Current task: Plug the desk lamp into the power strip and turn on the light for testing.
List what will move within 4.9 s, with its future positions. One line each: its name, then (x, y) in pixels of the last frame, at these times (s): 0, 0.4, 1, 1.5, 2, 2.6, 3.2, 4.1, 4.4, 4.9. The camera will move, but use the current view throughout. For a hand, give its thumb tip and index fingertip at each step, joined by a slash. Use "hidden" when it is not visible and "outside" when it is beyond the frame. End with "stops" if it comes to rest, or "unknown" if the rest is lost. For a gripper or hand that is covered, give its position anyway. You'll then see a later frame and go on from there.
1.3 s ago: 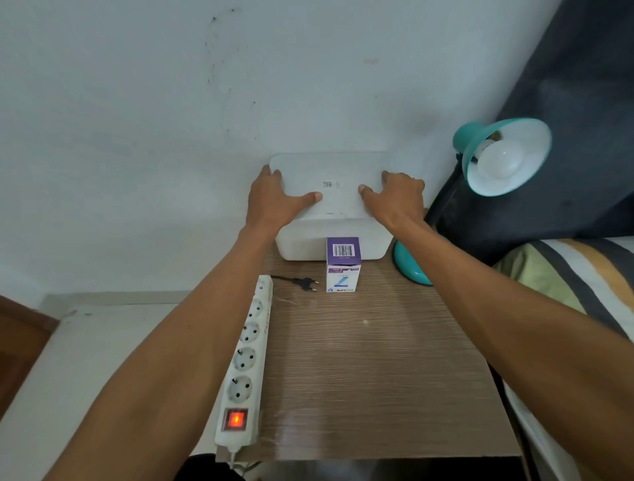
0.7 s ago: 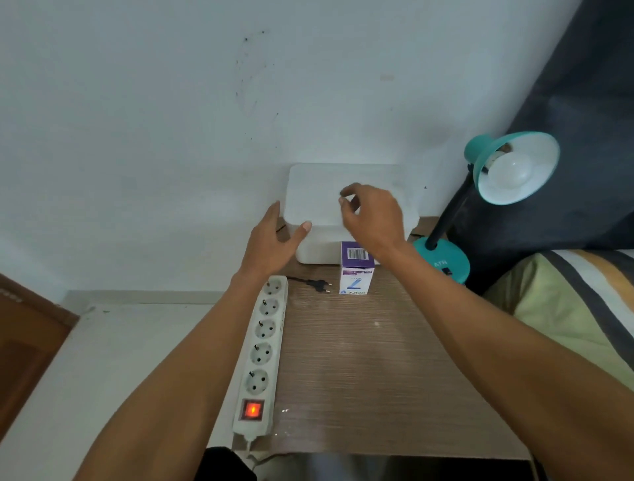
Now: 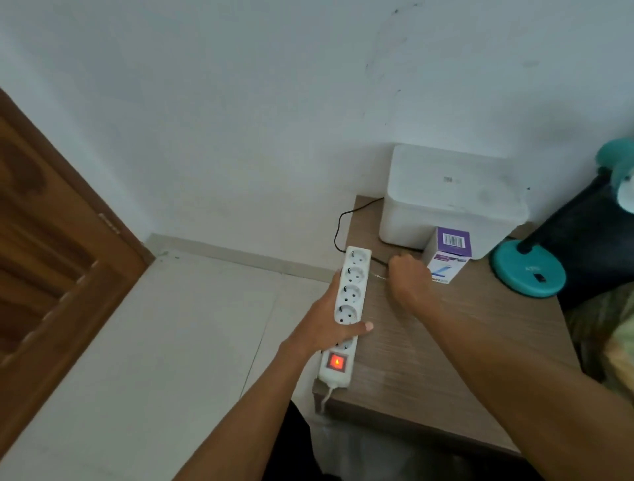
black lamp plug with cord: (395, 257) (388, 252) (359, 270) (356, 270) (354, 273) stops
left hand: (374, 326)/(354, 272) (373, 338)/(351, 278) (372, 338)/(353, 290) (375, 338)/(350, 275) (374, 337)/(349, 272) (371, 338)/(347, 272) (437, 355)/(449, 315) (527, 295)/(516, 269) stops
right hand: (399, 267)/(397, 267) (383, 259)/(384, 259) (355, 272)/(359, 267) (356, 269)/(359, 267) (355, 274)/(358, 272) (358, 279)/(358, 273) (490, 351)/(487, 338) (533, 297)/(541, 280) stops

